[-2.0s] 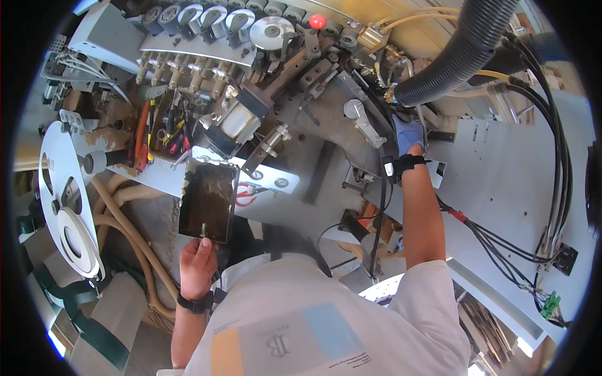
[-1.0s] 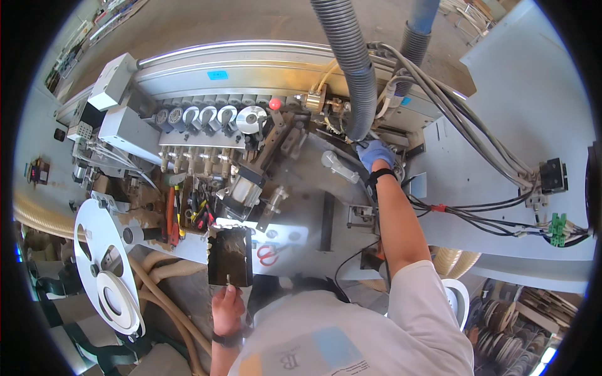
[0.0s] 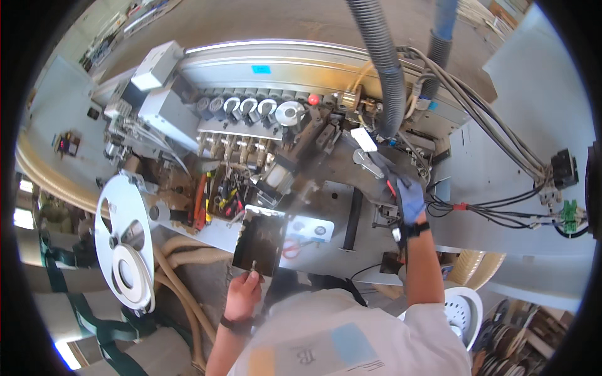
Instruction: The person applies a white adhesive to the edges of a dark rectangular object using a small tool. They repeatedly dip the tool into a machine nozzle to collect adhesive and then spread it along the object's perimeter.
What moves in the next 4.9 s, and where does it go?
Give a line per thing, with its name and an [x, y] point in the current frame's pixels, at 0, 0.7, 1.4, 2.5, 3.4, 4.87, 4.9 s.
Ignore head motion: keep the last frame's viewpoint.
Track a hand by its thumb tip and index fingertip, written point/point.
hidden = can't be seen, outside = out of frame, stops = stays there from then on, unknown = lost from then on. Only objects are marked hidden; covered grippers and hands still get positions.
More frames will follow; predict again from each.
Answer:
dark rectangular metal tray with white-crusted edges: [260, 242] [263, 236] [262, 241] [247, 226] [274, 204] [248, 244] [248, 243]
scraper with red-black handle and white head: [379, 164] [330, 237] [331, 243] [355, 247] [342, 250] [385, 139] [386, 139]
left hand: [254, 271]/[260, 282] [251, 265]/[264, 279] [249, 269]/[262, 284] [243, 258]/[258, 272] [282, 248]/[281, 255] [249, 270]/[257, 280] [250, 270]/[258, 279]
right hand: [394, 184]/[392, 183] [357, 250]/[353, 238] [367, 255]/[358, 246] [363, 265]/[353, 259] [356, 275]/[347, 270] [398, 152]/[402, 150] [399, 152]/[404, 151]

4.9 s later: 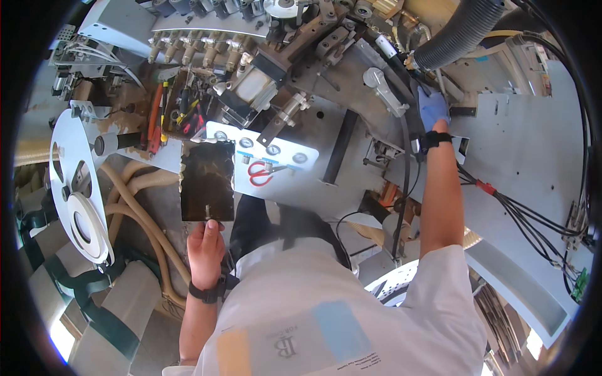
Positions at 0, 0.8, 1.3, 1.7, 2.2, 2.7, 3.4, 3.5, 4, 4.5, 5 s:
dark rectangular metal tray with white-crusted edges: [207, 180] [211, 163] [209, 161] [211, 161] [211, 161] [205, 164] [211, 163] [212, 166] [220, 161] [155, 206] [159, 224]
scraper with red-black handle and white head: [403, 66] [406, 70] [401, 73] [397, 78] [391, 72] [388, 68] [390, 70] [400, 79] [350, 150] [248, 186] [191, 133]
left hand: [210, 220]/[221, 231] [209, 199]/[218, 214] [208, 199]/[218, 212] [209, 199]/[220, 213] [209, 198]/[219, 211] [203, 203]/[214, 215] [205, 205]/[218, 218] [207, 207]/[219, 219] [215, 207]/[228, 219] [167, 233]/[180, 240] [170, 246]/[177, 253]
right hand: [416, 87]/[419, 87] [421, 91]/[422, 90] [415, 93]/[419, 93] [409, 92]/[411, 91] [407, 85]/[412, 86] [401, 83]/[408, 85] [407, 89]/[409, 84] [419, 107]/[419, 97] [364, 183]/[349, 179] [280, 206]/[274, 197] [186, 146]/[188, 145]

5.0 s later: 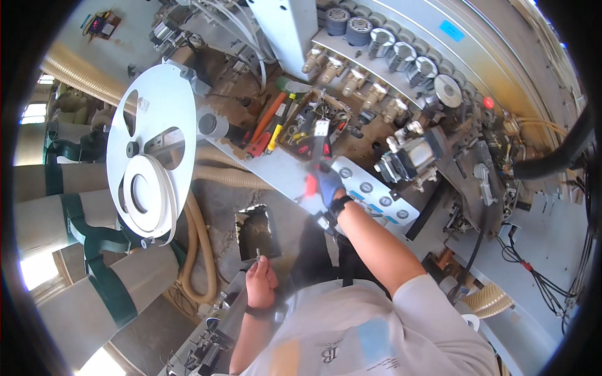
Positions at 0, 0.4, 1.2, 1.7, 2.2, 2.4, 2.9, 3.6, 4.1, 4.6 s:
dark rectangular metal tray with white-crusted edges: [257, 232] [253, 206] [401, 233] [418, 255] [433, 240] [435, 241] [434, 243] [437, 242] [433, 236] [431, 233]
scraper with red-black handle and white head: [317, 158] [329, 117] [329, 117] [329, 117] hidden hidden hidden hidden hidden hidden
long thin screwdriver: hidden hidden hidden hidden [457, 145] [485, 142] [486, 140] [487, 137] hidden hidden
left hand: [262, 257]/[268, 266] [256, 233]/[260, 243] [325, 152]/[318, 146] [314, 162]/[307, 157] [426, 164]/[443, 145] [469, 149]/[480, 141] [476, 144]/[479, 138] [488, 140]/[482, 135] [481, 144]/[479, 137] [483, 142]/[476, 142]
right hand: [308, 168]/[307, 166] [315, 140]/[315, 138] [393, 263]/[396, 252] [407, 281]/[410, 271] [431, 264]/[434, 251] [434, 264]/[437, 253] [432, 262]/[434, 254] [434, 267]/[441, 255] [427, 261]/[433, 251] [425, 257]/[431, 247]

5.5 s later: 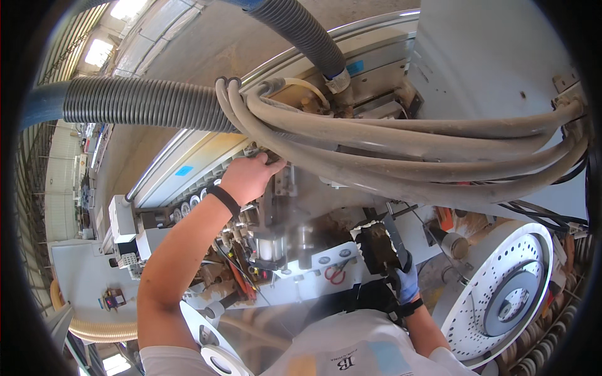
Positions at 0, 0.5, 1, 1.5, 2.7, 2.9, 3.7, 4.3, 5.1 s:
dark rectangular metal tray with white-crusted edges: [379, 246] [379, 246] [378, 242] [378, 243] [379, 243] [382, 246] [378, 248] [380, 247] [371, 233]
long thin screwdriver: [274, 158] [277, 158] [273, 158] [274, 163] [273, 166] [279, 165] [272, 169] [265, 172] [324, 279]
left hand: [263, 175]/[283, 161] [264, 177]/[287, 161] [262, 178]/[283, 161] [260, 179]/[282, 164] [258, 185]/[280, 170] [266, 179]/[286, 165] [270, 177]/[281, 170] [246, 188]/[261, 170] [303, 298]/[306, 283]
right hand: [389, 267]/[395, 251] [389, 267]/[396, 250] [389, 264]/[395, 249] [386, 262]/[393, 246] [390, 266]/[396, 247] [393, 269]/[399, 251] [388, 271]/[396, 253] [391, 271]/[398, 252] [391, 260]/[384, 255]

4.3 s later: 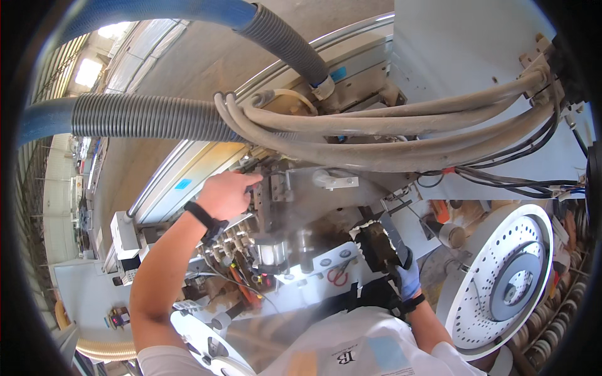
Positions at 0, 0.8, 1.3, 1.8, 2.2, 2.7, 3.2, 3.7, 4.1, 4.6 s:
dark rectangular metal tray with white-crusted edges: [378, 244] [368, 230] [382, 224] [366, 222] [356, 225] [350, 232] [369, 211] [379, 239] [382, 233] [386, 240]
long thin screwdriver: [262, 180] [327, 279] [315, 303] [324, 289] [315, 284] [312, 292] [286, 289] [263, 222] [268, 177] hidden
left hand: [245, 196]/[258, 178] [308, 299]/[309, 284] [289, 308]/[298, 300] [311, 308]/[310, 295] [296, 302]/[298, 293] [289, 307]/[295, 298] [288, 307]/[285, 295] [258, 245]/[253, 226] [265, 191]/[265, 180] [274, 186]/[275, 183]
right hand: [391, 266]/[396, 248] [390, 254]/[382, 250] [398, 249]/[392, 250] [386, 247]/[376, 244] [376, 250]/[370, 245] [370, 253]/[366, 251] [392, 233]/[383, 235] [398, 260]/[394, 250] [404, 254]/[398, 243] [406, 261]/[400, 253]

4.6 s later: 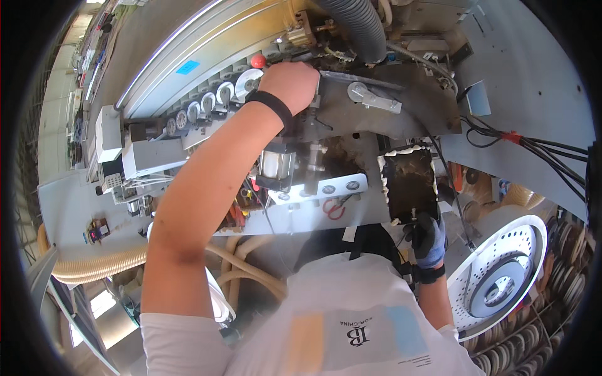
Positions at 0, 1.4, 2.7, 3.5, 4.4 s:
dark rectangular metal tray with white-crusted edges: [409, 185] [412, 177] [387, 170] [408, 148] [402, 154]
long thin screwdriver: hidden [296, 80] [319, 213] [314, 214] [300, 189]
left hand: [301, 85]/[302, 82] [296, 93]/[299, 87] [287, 226]/[298, 214] [300, 250]/[307, 236] [297, 239]/[301, 224]
right hand: [424, 216]/[419, 205] [428, 207]/[426, 189] [400, 218]/[396, 204] [422, 188]/[411, 185] [417, 194]/[405, 196]

